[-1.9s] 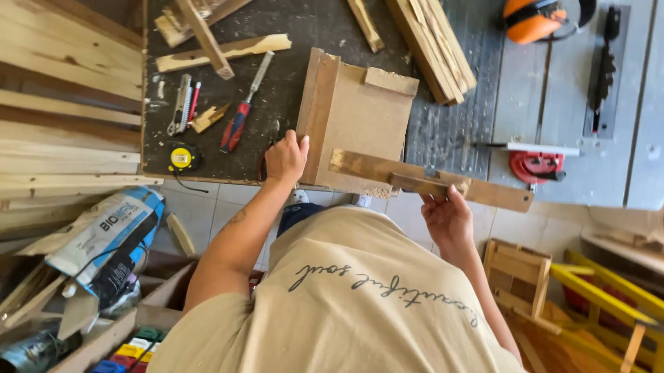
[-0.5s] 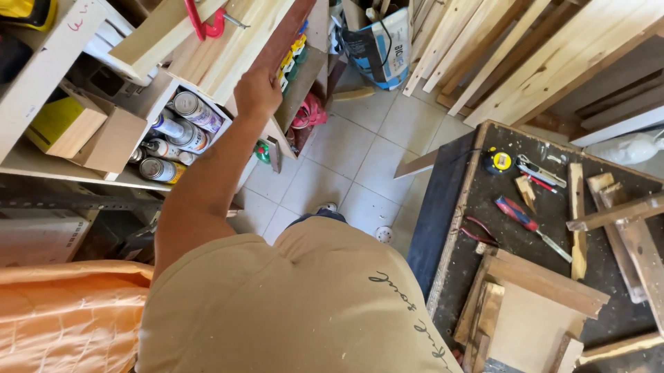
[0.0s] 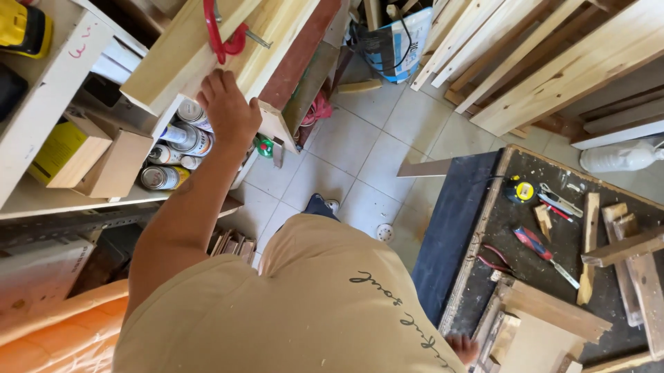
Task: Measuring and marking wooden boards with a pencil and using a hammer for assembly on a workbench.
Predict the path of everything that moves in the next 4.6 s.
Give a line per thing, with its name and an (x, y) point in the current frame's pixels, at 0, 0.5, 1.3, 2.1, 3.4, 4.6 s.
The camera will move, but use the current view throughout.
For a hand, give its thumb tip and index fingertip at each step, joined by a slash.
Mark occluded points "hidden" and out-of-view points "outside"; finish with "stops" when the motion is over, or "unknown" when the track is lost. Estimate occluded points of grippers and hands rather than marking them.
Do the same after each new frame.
light pine board: (280, 44) (280, 44) (276, 34) (283, 48) (478, 165) outside
left hand: (254, 101)/(230, 78) (236, 116)/(204, 89) (230, 115)/(201, 103) (284, 143)/(258, 120) (380, 231)/(391, 187) (427, 303)/(433, 295)
right hand: (479, 335)/(465, 332) (359, 182)/(358, 180) (253, 65)/(269, 46) (252, 73)/(269, 46) (426, 191)/(450, 174) outside/(459, 372)

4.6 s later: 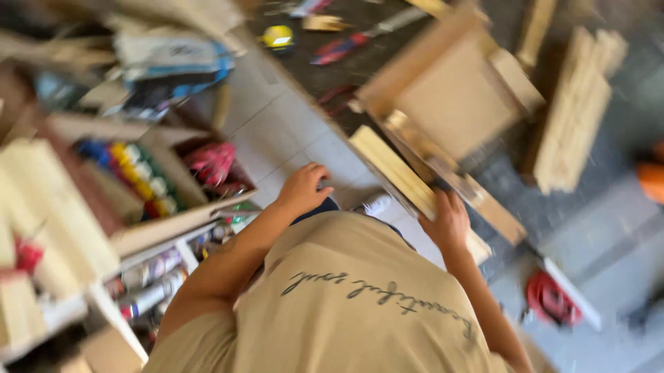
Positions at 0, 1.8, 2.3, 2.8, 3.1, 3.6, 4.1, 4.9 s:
claw hammer with black grip: hidden hidden hidden outside outside (240, 155) (325, 216) (362, 210)

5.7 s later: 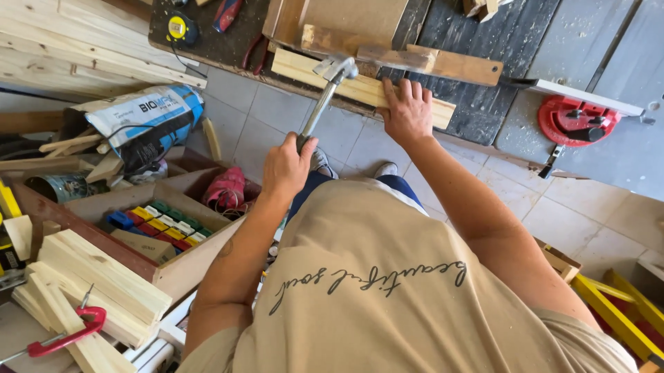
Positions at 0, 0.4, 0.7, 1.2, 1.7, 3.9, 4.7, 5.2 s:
claw hammer with black grip: (312, 122) (305, 123) (308, 130) (297, 146) (164, 176) hidden hidden hidden
left hand: (315, 142)/(298, 151) (311, 138)/(297, 151) (313, 142)/(300, 156) (295, 149)/(303, 167) (144, 181)/(187, 180) outside (118, 231)/(102, 175) (191, 13)/(189, 16)
right hand: (377, 111)/(384, 79) (375, 109)/(358, 90) (379, 107)/(371, 83) (376, 111)/(377, 81) (381, 106)/(378, 77) (278, 121)/(281, 120) (400, 102)/(406, 84) (424, 81)/(431, 51)

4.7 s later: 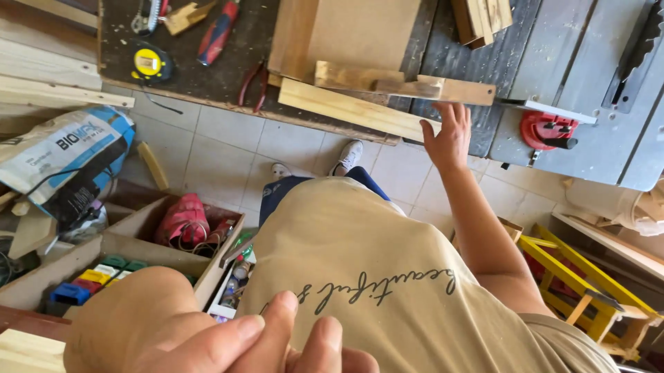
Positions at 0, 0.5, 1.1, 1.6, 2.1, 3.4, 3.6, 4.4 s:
brown wooden jig strip with a hole: (405, 85) (410, 84) (367, 115) (365, 121) (368, 124) stops
left hand: (363, 372)/(323, 313) (358, 100)/(342, 98) (283, 117)/(272, 71) (280, 118)/(283, 84) (280, 126)/(283, 94) (282, 119)/(284, 85) stops
right hand: (423, 123)/(434, 107) (439, 99)/(449, 73) (397, 141)/(408, 115) (402, 141)/(407, 114) (402, 146)/(409, 115) (402, 138)/(408, 116) (403, 139)/(408, 116) (405, 132)/(408, 112)

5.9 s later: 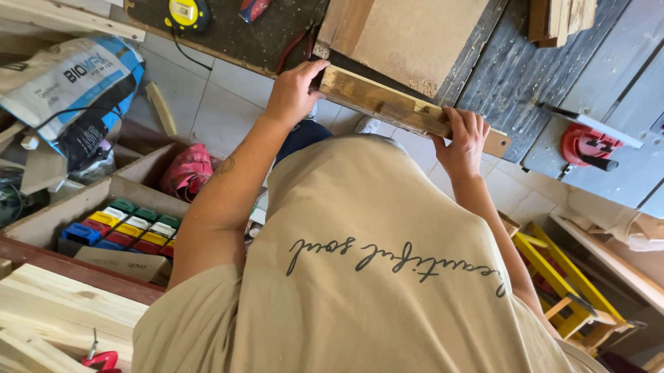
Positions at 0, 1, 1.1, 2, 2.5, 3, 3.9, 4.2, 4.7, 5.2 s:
left hand: (318, 93)/(328, 63) (332, 96)/(324, 74) (326, 97)/(329, 62) (322, 97)/(338, 67) (324, 99)/(339, 68) (326, 100)/(338, 68) (325, 98)/(335, 63) (325, 97)/(334, 63) (322, 94)/(337, 61) (322, 92)/(336, 62)

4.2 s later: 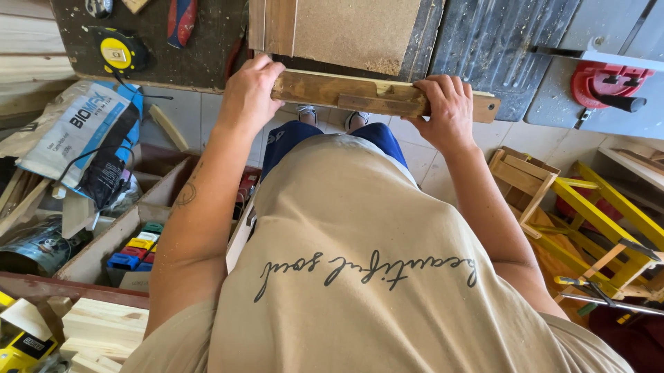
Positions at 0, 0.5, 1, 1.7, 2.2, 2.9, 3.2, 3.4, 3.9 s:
right hand: (402, 113)/(418, 83) (410, 109)/(415, 86) (413, 115)/(416, 89) (415, 108)/(416, 87) (417, 105)/(415, 82) (416, 107)/(414, 82) (415, 110)/(417, 83) (415, 108)/(417, 82) (410, 113)/(418, 87)

